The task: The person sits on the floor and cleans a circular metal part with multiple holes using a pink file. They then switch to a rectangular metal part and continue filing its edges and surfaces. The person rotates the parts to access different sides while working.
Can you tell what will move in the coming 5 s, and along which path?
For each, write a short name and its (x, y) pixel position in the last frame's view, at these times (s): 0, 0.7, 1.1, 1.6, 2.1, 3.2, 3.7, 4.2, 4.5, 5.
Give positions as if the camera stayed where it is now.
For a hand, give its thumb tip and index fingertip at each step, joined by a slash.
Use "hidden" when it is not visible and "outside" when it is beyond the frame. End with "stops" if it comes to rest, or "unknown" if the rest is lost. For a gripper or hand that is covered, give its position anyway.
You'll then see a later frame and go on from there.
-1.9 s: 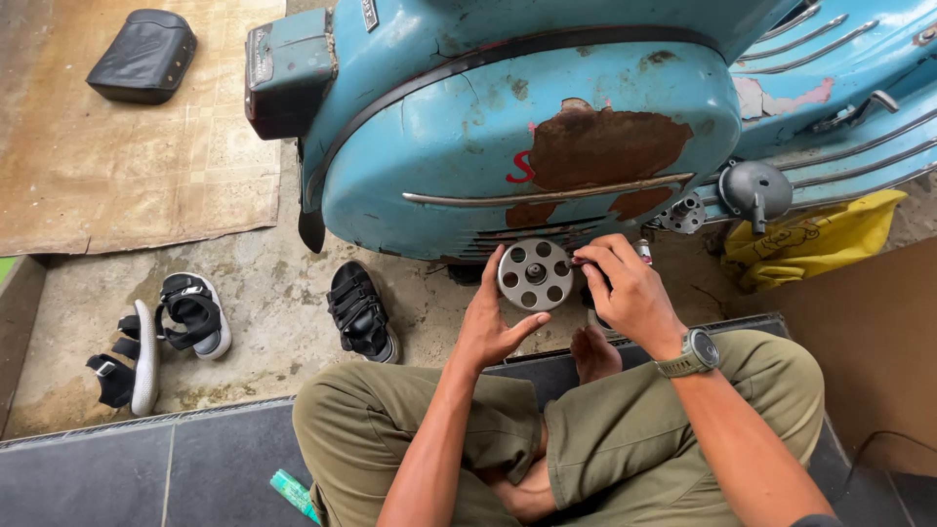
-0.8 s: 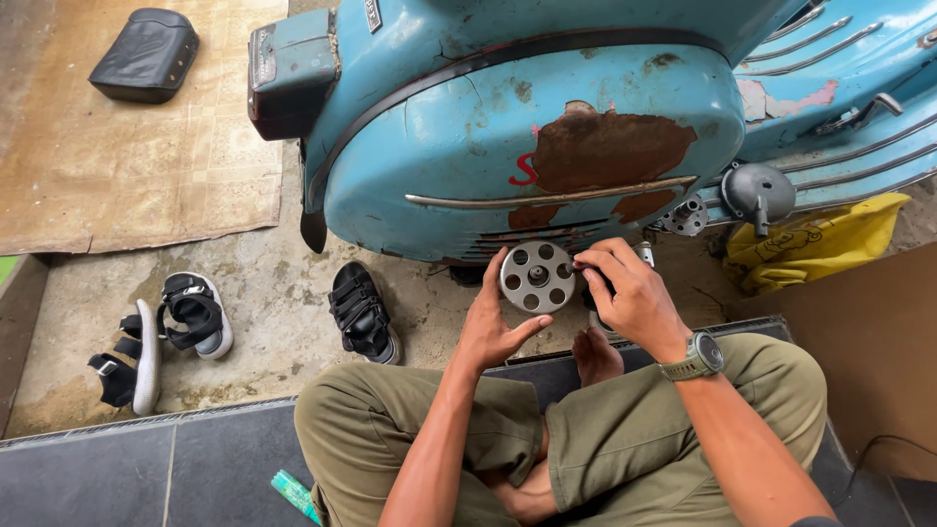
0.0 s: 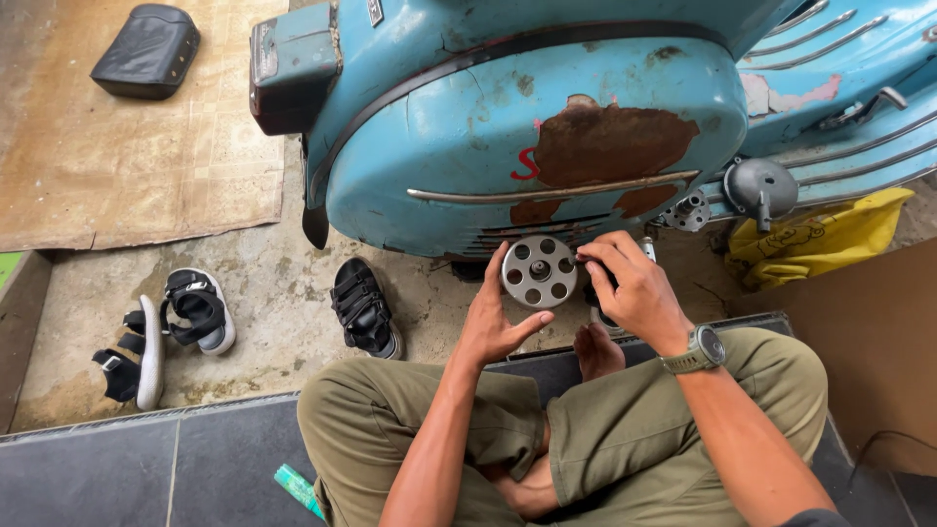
pink-handled file: (586, 259) (585, 260) (584, 259) (641, 250) (655, 248) (663, 248) (658, 253) (667, 257) (669, 258) (659, 251)

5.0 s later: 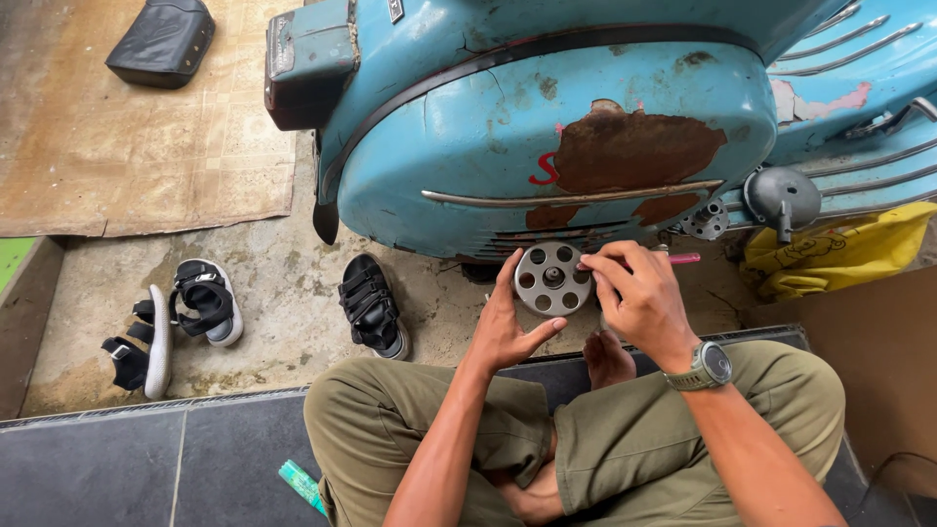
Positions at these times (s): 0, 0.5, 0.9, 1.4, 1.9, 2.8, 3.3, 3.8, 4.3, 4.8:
pink-handled file: (675, 259) (684, 268) (678, 270) (677, 267) (673, 263) (675, 267) (670, 260) (676, 264) (684, 270) (697, 259)
left hand: (565, 322)/(520, 246) (566, 322)/(522, 246) (566, 323)/(520, 247) (565, 324)/(519, 246) (567, 326)/(519, 246) (564, 324)/(505, 240) (565, 318)/(508, 243) (574, 322)/(520, 244) (573, 315)/(526, 240) (576, 305)/(518, 228)

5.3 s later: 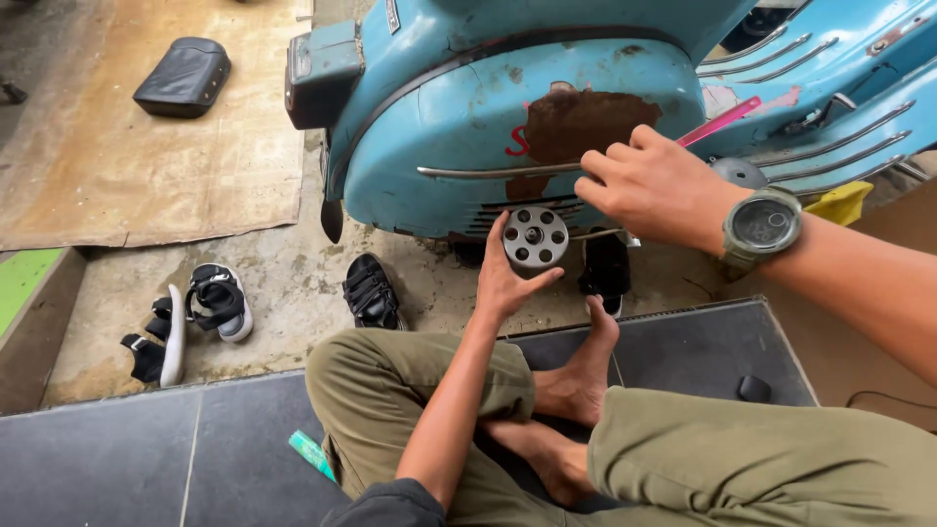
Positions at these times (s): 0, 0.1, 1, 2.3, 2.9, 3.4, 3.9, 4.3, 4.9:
round metal clutch housing with holes: (534, 237) (540, 239) (536, 208) (541, 304) (542, 313) (542, 308) (529, 305) (528, 309) (518, 291)
pink-handled file: (700, 133) (680, 128) (663, 176) (632, 221) (641, 248) (654, 235) (620, 227) (615, 233) (590, 256)
left hand: (562, 273)/(506, 208) (565, 273)/(511, 212) (589, 254)/(495, 164) (488, 304)/(538, 251) (509, 315)/(541, 235) (511, 321)/(527, 240) (493, 309)/(508, 238) (476, 300)/(524, 240) (464, 298)/(506, 240)
right hand: (617, 183)/(595, 180) (607, 177)/(583, 174) (556, 185)/(543, 166) (545, 276)/(520, 274) (554, 325)/(520, 312) (554, 319)/(533, 283) (550, 312)/(516, 291) (530, 311)/(509, 293) (522, 359)/(495, 312)

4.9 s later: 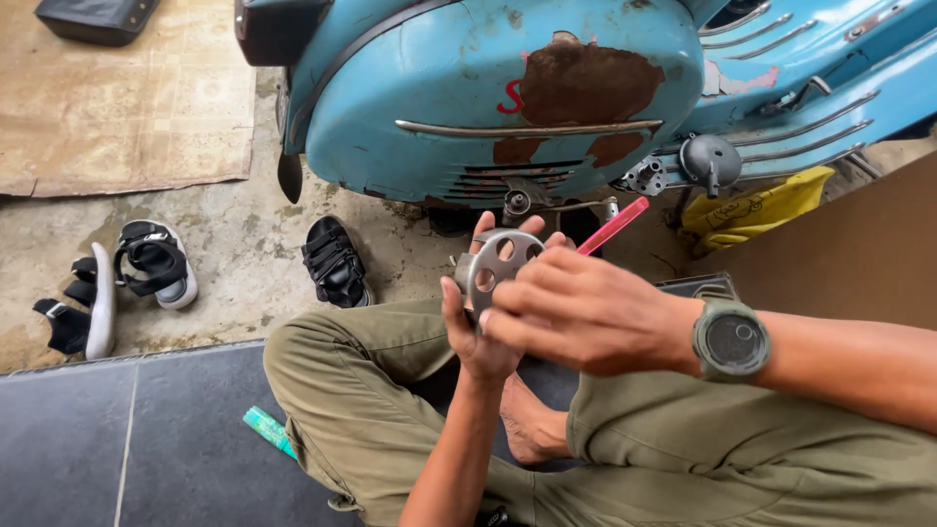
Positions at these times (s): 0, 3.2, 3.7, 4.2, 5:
round metal clutch housing with holes: (501, 274) (496, 215) (482, 208) (494, 218) (531, 236)
pink-handled file: (597, 239) hidden hidden hidden (682, 183)
left hand: (442, 282)/(488, 217) (430, 206)/(490, 156) (417, 201)/(475, 150) (427, 208)/(487, 157) (478, 226)/(531, 176)

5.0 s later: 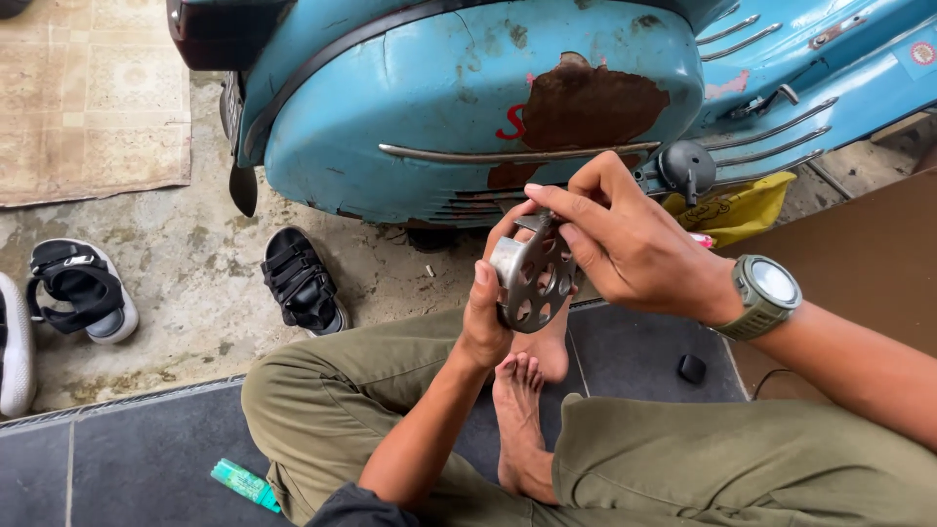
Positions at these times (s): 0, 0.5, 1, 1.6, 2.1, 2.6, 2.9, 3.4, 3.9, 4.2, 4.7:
round metal clutch housing with holes: (533, 274) (557, 290) (538, 278) (527, 273) (542, 270) (541, 280) (537, 276) (532, 281) (538, 284) (548, 286) (556, 291)
pink-handled file: (698, 240) (701, 210) (620, 181) (611, 226) (614, 240) (617, 254) (619, 247) (622, 235) (610, 230) (634, 174) (633, 166)
left hand: (482, 265)/(530, 205) (528, 296)/(560, 224) (523, 297)/(546, 206) (493, 293)/(538, 200) (537, 320)/(542, 197) (537, 333)/(540, 205) (544, 333)/(530, 207) (544, 338)/(526, 207) (546, 344)/(539, 216) (557, 351)/(542, 213) (549, 355)/(557, 227)
right hand: (572, 228)/(533, 190) (601, 238)/(548, 205) (578, 269)/(527, 271) (603, 248)/(549, 236) (593, 266)/(559, 242) (585, 253)/(553, 221) (580, 253)/(544, 215) (577, 263)/(539, 239) (604, 261)/(548, 245) (609, 263)/(552, 255) (609, 255)/(557, 240)

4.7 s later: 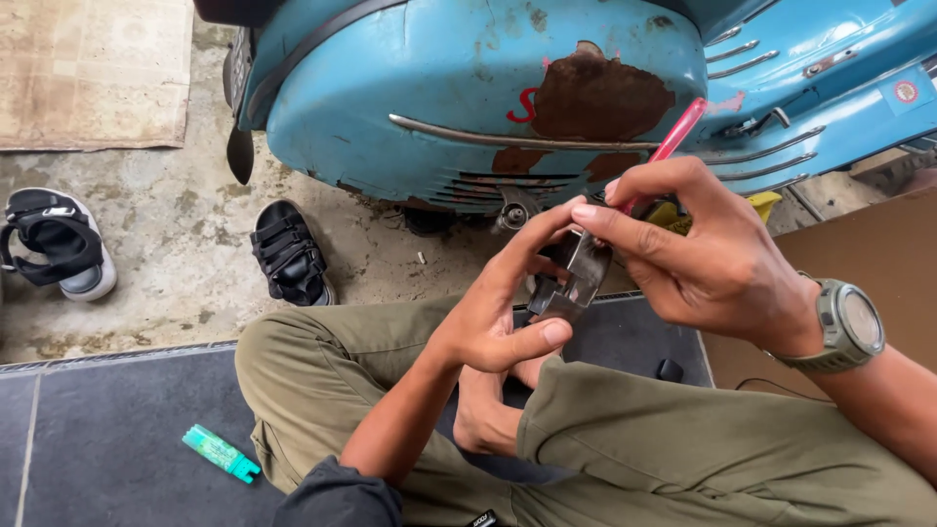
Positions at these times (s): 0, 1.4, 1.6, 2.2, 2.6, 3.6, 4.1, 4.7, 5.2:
round metal clutch housing with holes: (572, 271) (565, 277) (555, 274) (561, 272) (559, 274) (561, 278) (558, 270) (550, 254) (551, 254)
pink-handled file: (662, 154) (648, 144) (643, 164) (652, 159) (652, 152) (664, 146) (682, 144) (669, 155) (637, 202)
left hand: (561, 333)/(578, 210) (559, 340)/(570, 208) (565, 336)/(567, 204) (556, 329)/(563, 203) (547, 327)/(563, 205) (552, 342)/(561, 199) (548, 339)/(556, 192) (555, 332)/(546, 180) (551, 329)/(544, 173)
right hand: (625, 241)/(581, 219) (602, 252)/(566, 235) (598, 282)/(562, 266) (613, 250)/(562, 228) (618, 226)/(571, 203) (623, 233)/(582, 224) (628, 236)/(589, 229) (629, 238)/(589, 224) (617, 239)/(587, 226)

